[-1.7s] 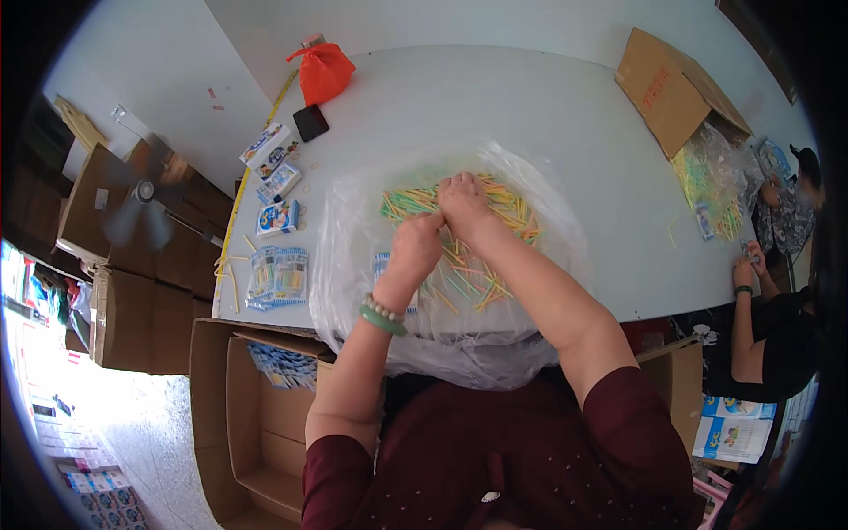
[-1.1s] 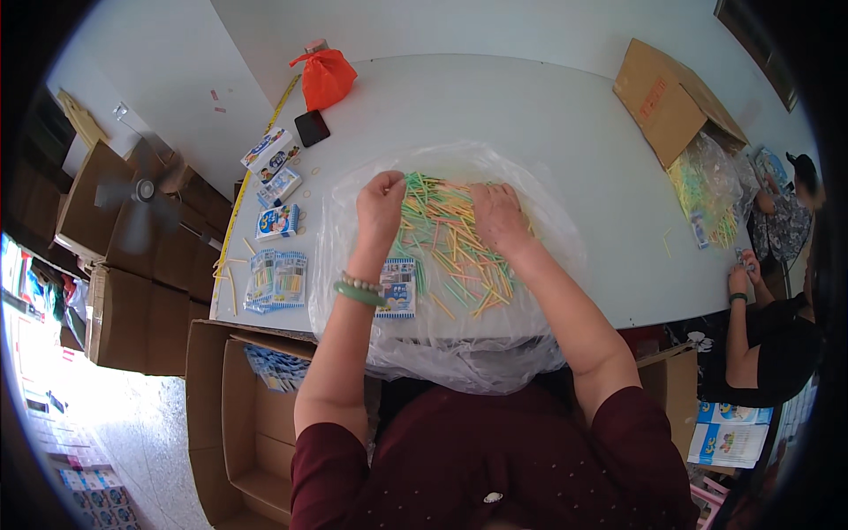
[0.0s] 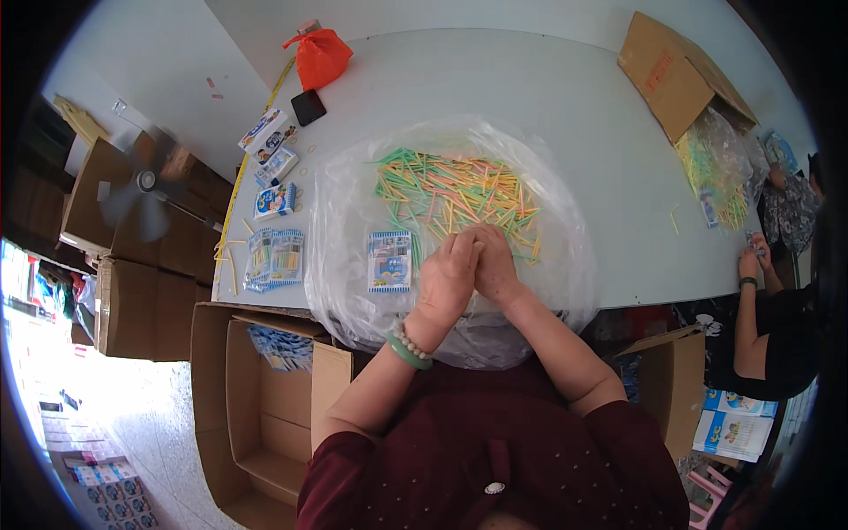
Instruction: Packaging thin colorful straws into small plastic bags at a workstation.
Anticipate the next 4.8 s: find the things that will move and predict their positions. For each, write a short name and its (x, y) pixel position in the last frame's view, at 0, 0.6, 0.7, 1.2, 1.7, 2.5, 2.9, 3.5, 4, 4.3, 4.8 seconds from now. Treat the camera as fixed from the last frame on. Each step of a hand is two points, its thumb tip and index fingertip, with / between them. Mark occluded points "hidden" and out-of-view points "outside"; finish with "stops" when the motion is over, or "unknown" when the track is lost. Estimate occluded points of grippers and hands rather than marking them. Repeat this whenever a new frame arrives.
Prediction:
small blue printed plastic bag: (390, 261) (386, 261) (385, 261) (431, 255) (445, 261) (458, 265) (464, 273) (482, 286) (476, 286) (459, 268) (447, 249)
bunch of thin colorful straws: hidden (461, 248) (455, 254) hidden hidden (475, 235) (472, 238) (497, 261) (477, 256) (466, 254) hidden
left hand: (471, 247)/(467, 235) (376, 258)/(360, 265) (368, 260)/(358, 268) (426, 252)/(431, 246) (442, 257)/(444, 255) (449, 261)/(441, 271) (460, 267)/(449, 276) (474, 279)/(473, 283) (475, 272)/(474, 272) (448, 260)/(460, 257) (432, 254)/(442, 238)
right hand: (460, 247)/(458, 236) (462, 246)/(461, 233) (458, 256)/(457, 245) (451, 256)/(449, 251) (456, 259)/(451, 253) (480, 213)/(478, 202) (475, 221)/(475, 209) (506, 237)/(503, 233) (473, 251)/(463, 242) (470, 270)/(465, 230) (471, 252)/(472, 245)

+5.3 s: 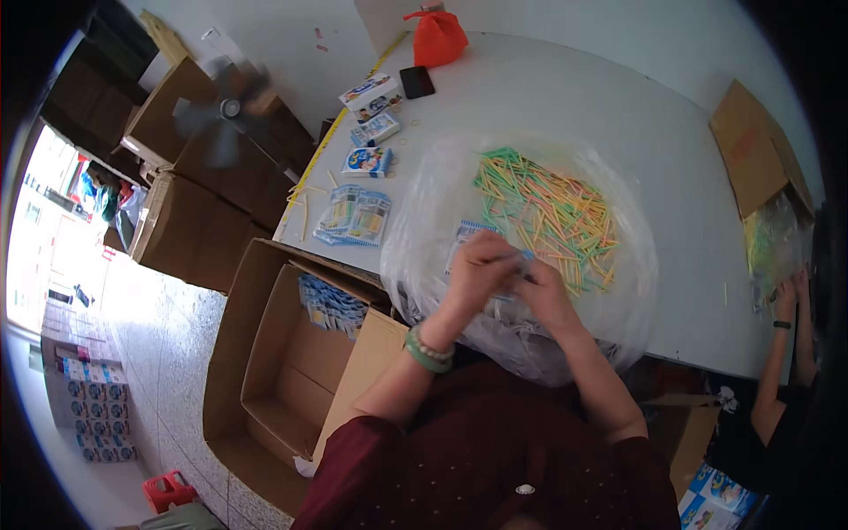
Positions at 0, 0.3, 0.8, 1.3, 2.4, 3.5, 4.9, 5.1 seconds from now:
small blue printed plastic bag: (517, 269) (361, 216) (372, 217) stops
small blue printed plastic bag: (468, 238) (468, 238) (468, 238) (468, 238) (468, 238) (468, 251) (526, 263) (524, 259)
left hand: (510, 259)/(513, 258) (375, 209)/(375, 206) (480, 244)/(481, 236) (531, 271)/(531, 265) (497, 244)/(482, 224) (463, 247)/(435, 240) (511, 253)/(495, 266) (514, 249)/(518, 247)
right hand: (506, 279)/(506, 272) (489, 285)/(486, 279) (579, 221)/(579, 208) (582, 207)/(585, 197) (516, 259)/(520, 242) (520, 262)/(524, 260) (554, 250)/(554, 248) (555, 251)/(553, 245)

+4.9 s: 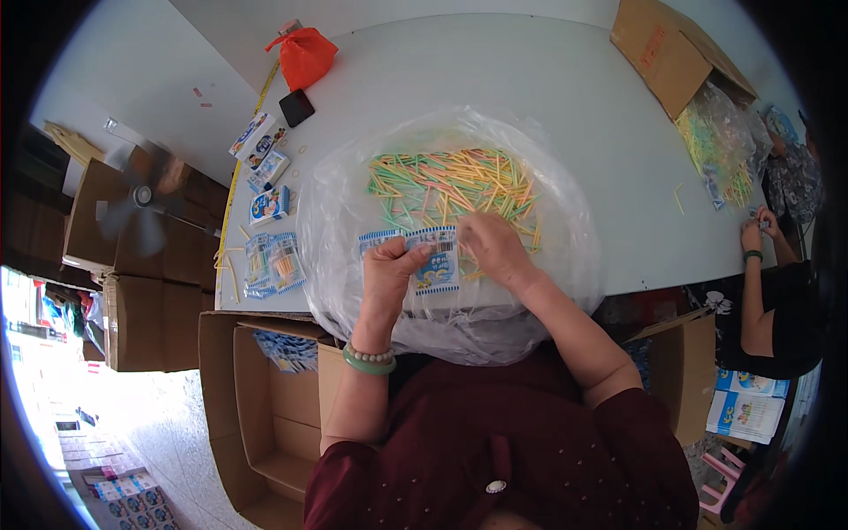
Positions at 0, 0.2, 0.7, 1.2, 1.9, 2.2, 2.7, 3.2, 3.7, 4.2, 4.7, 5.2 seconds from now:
small blue printed plastic bag: (432, 260) (426, 258) (423, 263) (434, 260) (468, 274) (456, 274) (453, 246) (459, 248) (322, 272) (280, 263) stops
left hand: (426, 247)/(414, 266) (426, 244)/(430, 240) (426, 254)/(423, 258) (428, 262)/(428, 259) (456, 271)/(457, 268) (451, 256)/(458, 249) (446, 259)/(452, 246) (453, 264)/(451, 256) (316, 260)/(317, 256) (410, 264)/(408, 253) (456, 268)/(455, 254) unknown
right hand: (470, 229)/(470, 226) (472, 229)/(469, 223) (466, 230)/(458, 212) (466, 228)/(462, 224) (476, 231)/(471, 232) (458, 251)/(451, 243) (472, 247)/(476, 244) (455, 256)/(451, 247) (408, 297)/(406, 289) (476, 200)/(473, 187) (471, 173)/(474, 166) (471, 196)/(470, 190)

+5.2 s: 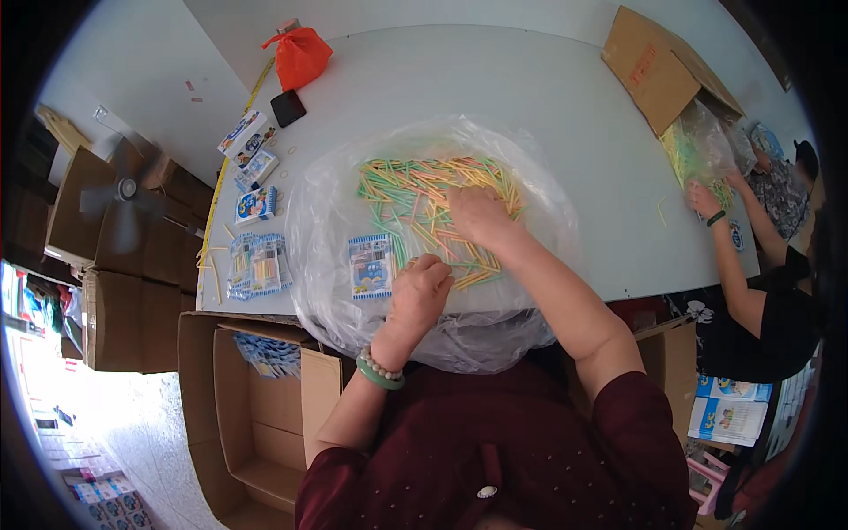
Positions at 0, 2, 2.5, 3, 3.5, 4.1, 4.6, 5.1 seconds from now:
small blue printed plastic bag: (371, 266) (370, 265) (365, 258) (424, 272) (430, 265) (454, 287) (455, 292) (451, 279)
bunch of thin colorful straws: hidden (436, 249) (446, 253) (457, 258) (459, 256) (460, 252) (471, 263) hidden
right hand: (460, 205)/(459, 198) (433, 249)/(438, 246) (431, 248)/(428, 233) (437, 261)/(437, 251) (445, 255)/(445, 256) (466, 222)/(455, 226) (476, 244)/(467, 245) (458, 243)/(443, 243)

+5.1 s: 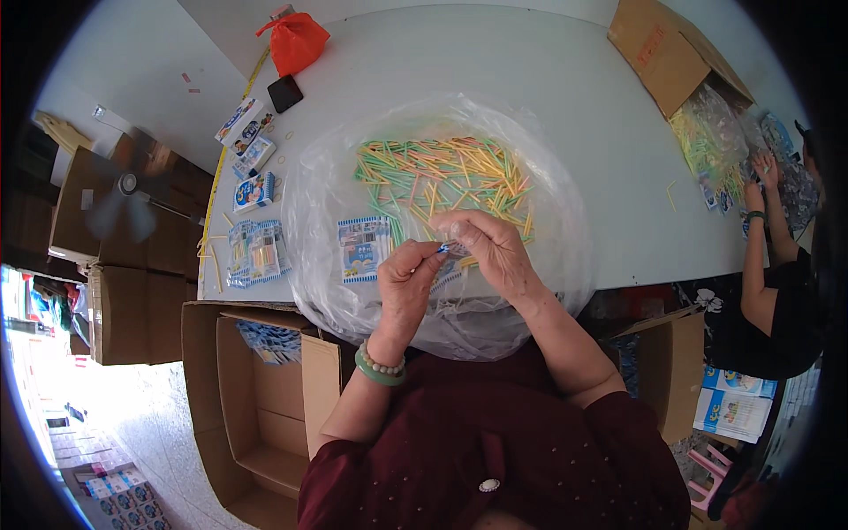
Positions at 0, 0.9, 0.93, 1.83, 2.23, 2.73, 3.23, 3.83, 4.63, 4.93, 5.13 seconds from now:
small blue printed plastic bag: (449, 262) (437, 235) (438, 237) (265, 244) stops
left hand: (444, 258)/(444, 251) (429, 245)/(431, 229) (429, 245)/(431, 233) (251, 228)/(246, 225) (463, 313)/(468, 303) (463, 304)/(464, 302) (465, 303)/(465, 301) (468, 303)/(469, 300) (432, 265)/(415, 239) (432, 267)/(412, 234) (454, 273)/(447, 242)
right hand: (457, 225)/(442, 225) (457, 239)/(454, 236) (458, 238)/(454, 235) (487, 254)/(480, 233) (482, 258)/(463, 226) (470, 201)/(468, 190) (435, 213)/(437, 198) (427, 217)/(447, 194) (464, 181)/(462, 169) (483, 164)/(486, 151) (490, 163)/(492, 156)

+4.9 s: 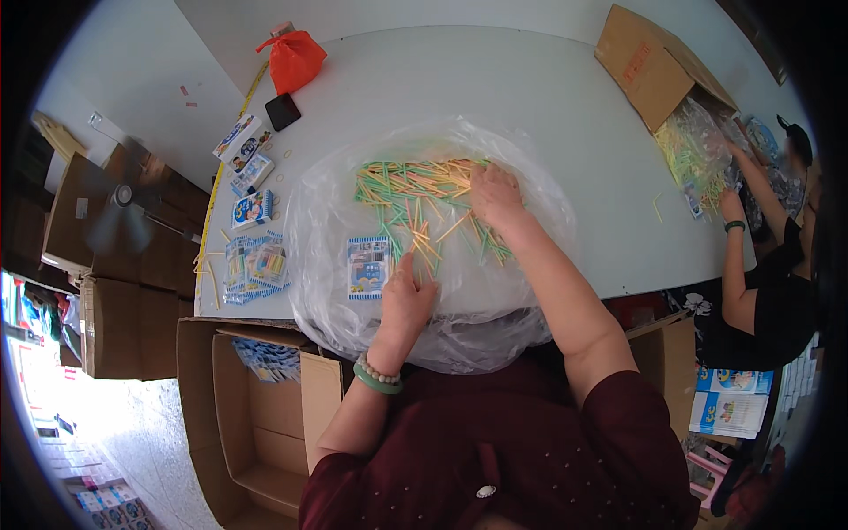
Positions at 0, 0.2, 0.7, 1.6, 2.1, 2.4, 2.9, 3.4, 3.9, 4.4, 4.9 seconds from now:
small blue printed plastic bag: (370, 268) (370, 268) (370, 268) (370, 268) (370, 267) (370, 266) (355, 263) (428, 276) (431, 278) (449, 282) (464, 293)
bunch of thin colorful straws: hidden hidden (462, 232) (458, 243) (455, 250) (445, 255) (443, 258) (453, 254) (455, 252) (459, 249) (472, 258)
left hand: (429, 284)/(409, 253) (452, 289)/(445, 260) (448, 247)/(429, 223) (458, 241)/(439, 249) (407, 255)/(383, 239) (371, 267)/(340, 265) (333, 259)/(326, 260) (419, 260)/(424, 262) (428, 275)/(423, 278) (445, 278)/(432, 285) (462, 287)/(448, 295)
right hand: (477, 184)/(480, 172) (483, 184)/(486, 177) (454, 218)/(458, 215) (438, 257)/(445, 256) (438, 251)/(443, 235) (441, 260)/(443, 255) (441, 262)/(440, 256) (441, 262)/(447, 250) (440, 268)/(440, 264) (465, 205)/(452, 214) (485, 220)/(471, 228)

